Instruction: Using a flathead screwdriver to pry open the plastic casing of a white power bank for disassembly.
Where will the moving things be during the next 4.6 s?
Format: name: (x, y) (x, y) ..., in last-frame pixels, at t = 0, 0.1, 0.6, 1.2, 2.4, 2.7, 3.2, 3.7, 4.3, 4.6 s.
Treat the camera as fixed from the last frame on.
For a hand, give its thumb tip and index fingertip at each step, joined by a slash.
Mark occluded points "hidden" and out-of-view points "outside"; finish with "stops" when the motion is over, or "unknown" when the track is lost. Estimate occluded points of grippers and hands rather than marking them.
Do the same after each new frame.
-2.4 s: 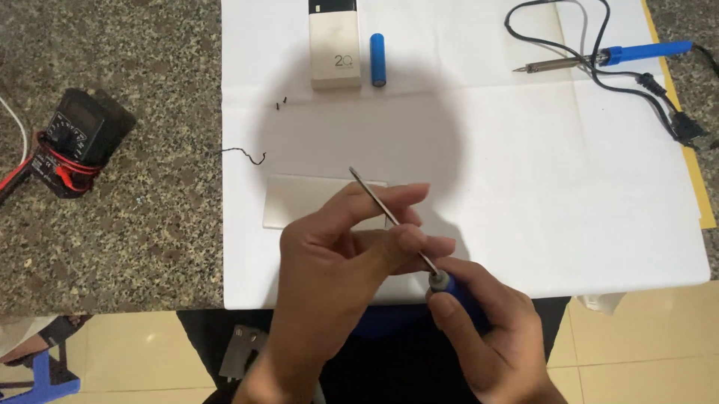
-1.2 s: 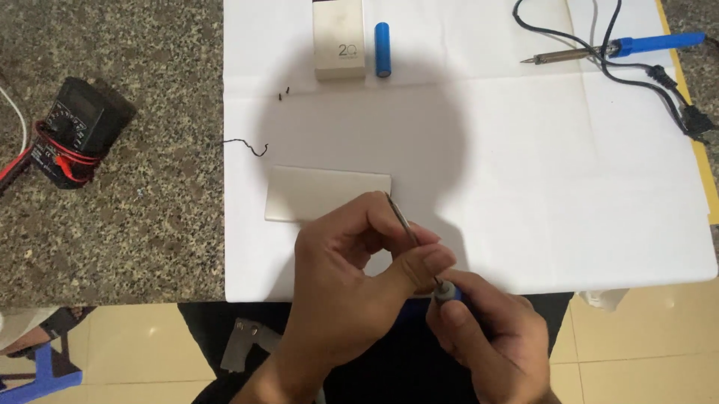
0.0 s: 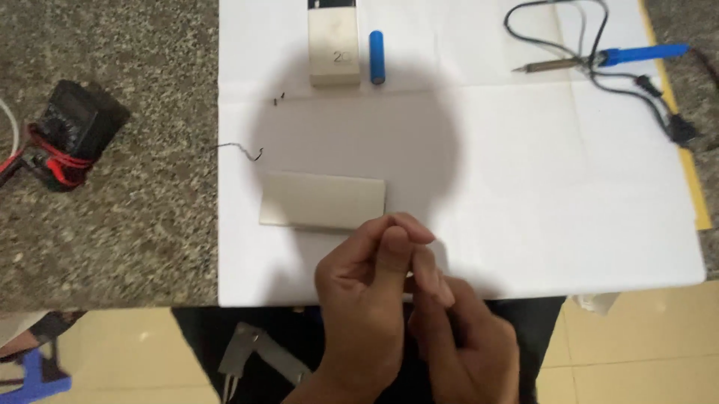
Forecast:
blue-handled flathead screwdriver: (415, 290) (414, 290) (419, 289) (404, 297) (481, 260) (484, 259) (488, 251) (518, 251) (531, 245) (538, 246)
slim white power bank with black end cap: (322, 202) (322, 202) (322, 202) (322, 202) (331, 202) (336, 219) (361, 221) (368, 214) (373, 219) (376, 218)
left hand: (402, 227)/(429, 247) (406, 229)/(433, 248) (395, 215)/(422, 221) (281, 161)/(322, 248) (381, 247)/(364, 173) (366, 281)/(349, 182) (404, 274)/(373, 183) (415, 261)/(379, 172) (426, 264)/(392, 179) (431, 262)/(398, 178)
right hand: (428, 290)/(414, 311) (420, 295)/(417, 327) (380, 308)/(407, 228) (407, 322)/(422, 312) (479, 273)/(473, 244) (477, 270)/(479, 245) (485, 269)/(469, 234) (508, 267)/(498, 234) (530, 261)/(507, 235) (536, 262)/(515, 236)

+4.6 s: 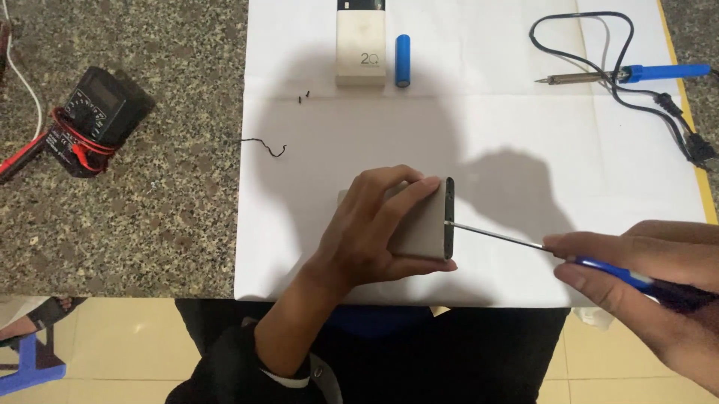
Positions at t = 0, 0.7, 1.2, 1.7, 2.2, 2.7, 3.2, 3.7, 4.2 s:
blue-handled flathead screwdriver: (567, 257) (577, 255) (577, 252) (584, 256) (580, 229) (545, 230) (519, 197) (480, 206) (469, 225)
slim white power bank with black end cap: (404, 221) (407, 225) (407, 223) (409, 227) (409, 228) (406, 231) (397, 173) (390, 158) (376, 160)
left hand: (456, 267)/(430, 183) (462, 271)/(439, 186) (463, 270)/(440, 186) (467, 272)/(448, 194) (469, 272)/(453, 195) (466, 276)/(467, 207) (425, 156)/(394, 143) (432, 143)/(382, 132) (411, 143)/(368, 148)
right hand: (566, 273)/(543, 246) (581, 271)/(556, 238) (580, 270)/(556, 239) (588, 275)/(558, 240) (571, 238)/(545, 227) (540, 236)/(576, 260) (509, 212)/(508, 177) (493, 195)/(481, 186) (471, 228)/(463, 193)

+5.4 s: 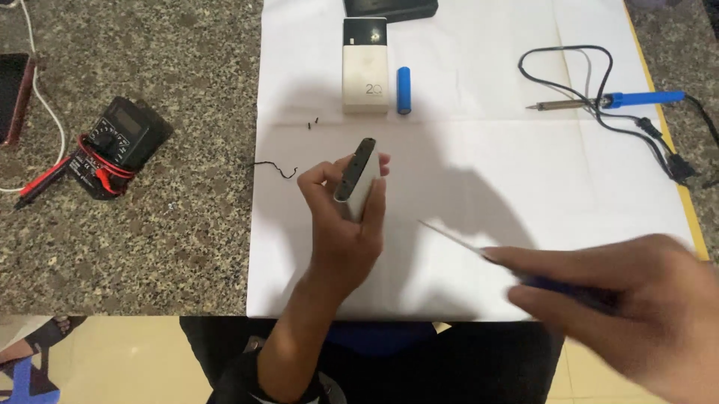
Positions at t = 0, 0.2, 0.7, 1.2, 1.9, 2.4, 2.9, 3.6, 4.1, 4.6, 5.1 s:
blue-handled flathead screwdriver: (517, 273) (532, 241) (522, 232) (524, 220) (475, 248) (475, 259) (524, 277) (453, 209) (489, 215) (519, 211) (506, 279)
slim white power bank with black end cap: (359, 185) (384, 202) (390, 206) (392, 209) (386, 200) (403, 206) (367, 190) (400, 210) (418, 201) (426, 198) (420, 205)
left hand: (378, 186)/(348, 181) (399, 203)/(375, 196) (405, 208)/(379, 203) (406, 213)/(379, 208) (399, 201)/(376, 205) (410, 213)/(390, 219) (384, 188)/(355, 194) (410, 222)/(388, 217) (424, 207)/(402, 205) (429, 213)/(428, 163) (428, 216)/(417, 167)
right hand: (518, 293)/(485, 256) (530, 261)/(501, 223) (511, 245)/(488, 211) (513, 236)/(490, 203) (466, 262)/(446, 218) (463, 272)/(462, 229) (514, 291)/(496, 257) (394, 240)/(419, 181) (439, 189)/(463, 178) (480, 219)/(485, 206) (503, 283)/(457, 274)

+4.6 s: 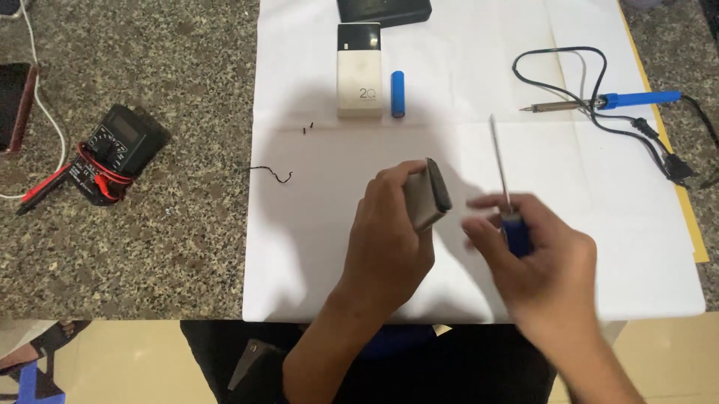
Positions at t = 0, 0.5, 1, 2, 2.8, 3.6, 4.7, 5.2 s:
blue-handled flathead screwdriver: (510, 214) (497, 283) (499, 287) (496, 287) (518, 288) (540, 283) hidden (477, 294)
slim white power bank with black end cap: (418, 202) (411, 209) (420, 217) (416, 231) (410, 238) (407, 240) (421, 245) (421, 241)
left hand: (421, 216)/(419, 167) (420, 220)/(407, 171) (416, 227)/(413, 181) (448, 217)/(459, 182) (436, 226)/(449, 192) (434, 229)/(452, 199) (438, 229)/(430, 194) (459, 234)/(435, 193)
right hand: (471, 222)/(477, 209) (494, 286)/(449, 277) (496, 305)/(456, 277) (476, 268)/(463, 220) (498, 276)/(480, 231) (517, 280)/(481, 244) (460, 304)/(456, 254) (457, 292)/(474, 223)

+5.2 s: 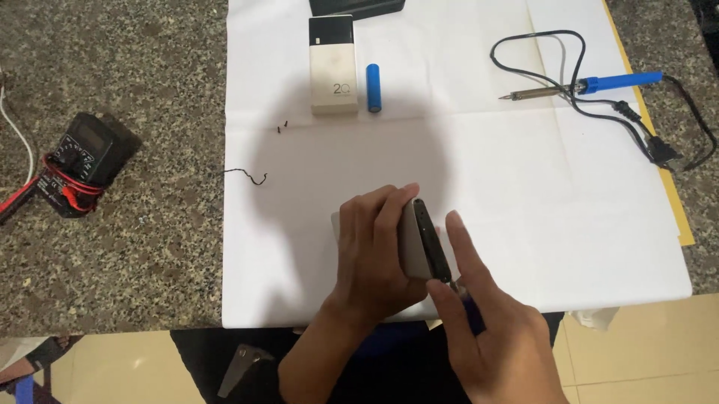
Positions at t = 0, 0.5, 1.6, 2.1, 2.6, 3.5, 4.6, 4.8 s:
blue-handled flathead screwdriver: (460, 292) (452, 271) (492, 274) (497, 280) (487, 297) (506, 252) (473, 234) (474, 236)
slim white power bank with black end cap: (399, 241) (396, 245) (375, 246) (374, 246) (369, 237) (371, 224) (384, 233) (384, 236)
left hand: (438, 232)/(410, 191) (430, 232)/(421, 197) (404, 232)/(425, 213) (401, 233)/(425, 213) (396, 229)/(412, 198) (400, 215)/(407, 206) (419, 220)/(419, 194) (432, 226)/(414, 197)
right hand: (439, 291)/(455, 219) (452, 281)/(449, 227) (487, 279)/(458, 238) (490, 280)/(459, 239) (461, 290)/(448, 236) (481, 251)/(455, 217) (495, 247)/(480, 231) (500, 244)/(491, 246)

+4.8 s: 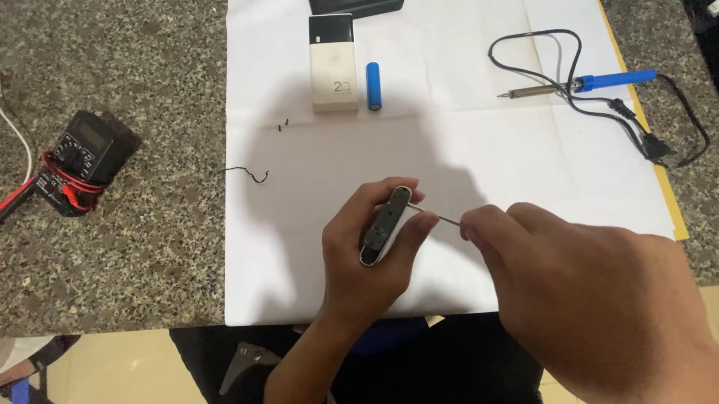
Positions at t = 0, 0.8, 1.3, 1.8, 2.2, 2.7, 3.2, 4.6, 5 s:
blue-handled flathead screwdriver: (472, 228) (485, 197) (548, 197) (628, 197) (594, 213) (602, 213) (610, 212) hidden hidden
slim white power bank with black end cap: (384, 228) (418, 212) (424, 183) (436, 180) (455, 186) (448, 201) (456, 203) (455, 226) (448, 224)
left hand: (431, 218)/(414, 189) (471, 199)/(440, 180) (464, 168)/(443, 156) (472, 167)/(452, 154) (483, 179)/(462, 159) (478, 200)/(453, 144) (483, 198)/(460, 145) (500, 223)/(477, 177) (497, 224)/(458, 167)
right hand: (498, 236)/(489, 238) (502, 202)/(500, 207) (499, 166)/(443, 148) (536, 171)/(457, 152) (520, 178)/(467, 154) (527, 172)/(460, 149) (542, 177)/(471, 148) (500, 214)/(454, 172) (494, 215)/(465, 174)

